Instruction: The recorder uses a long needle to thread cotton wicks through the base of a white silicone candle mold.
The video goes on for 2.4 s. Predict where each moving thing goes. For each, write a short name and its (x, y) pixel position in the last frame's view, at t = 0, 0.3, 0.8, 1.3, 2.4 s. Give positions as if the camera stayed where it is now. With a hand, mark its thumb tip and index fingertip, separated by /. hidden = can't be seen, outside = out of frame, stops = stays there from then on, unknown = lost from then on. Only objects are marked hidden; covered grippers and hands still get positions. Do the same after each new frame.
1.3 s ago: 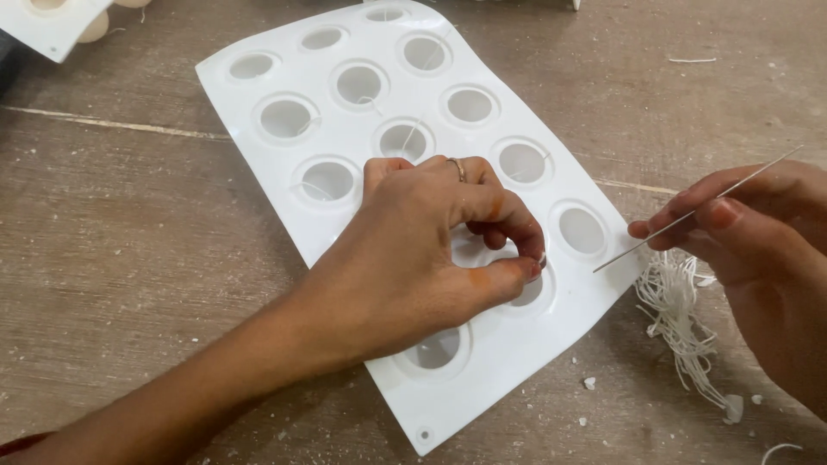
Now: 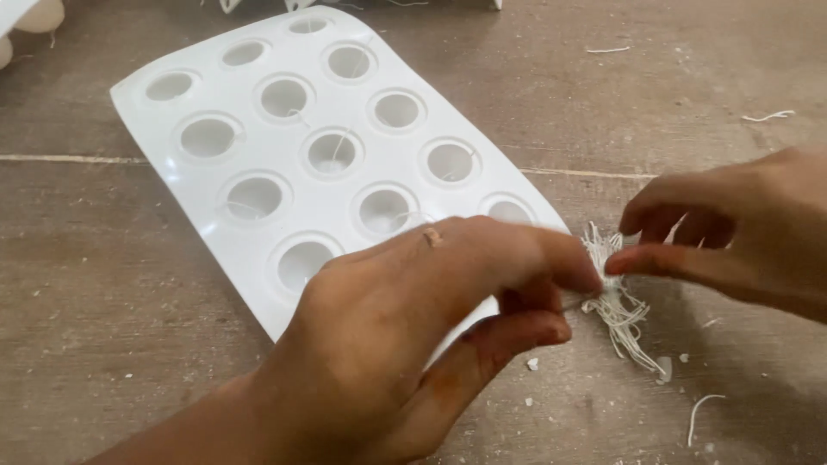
long metal needle: hidden (529, 333) (525, 338) (512, 339) (500, 364)
bundle of white cotton wicks: (615, 297) (655, 287) (646, 288) (653, 284) (675, 267)
left hand: (577, 332)/(573, 281) (541, 320)/(575, 288) (572, 357)/(567, 309) (552, 332)/(551, 311) (543, 336)/(550, 327)
right hand: (611, 247)/(618, 218) (641, 294)/(640, 266) (670, 298)/(640, 282) (676, 296)/(645, 278) (695, 259)/(675, 252)

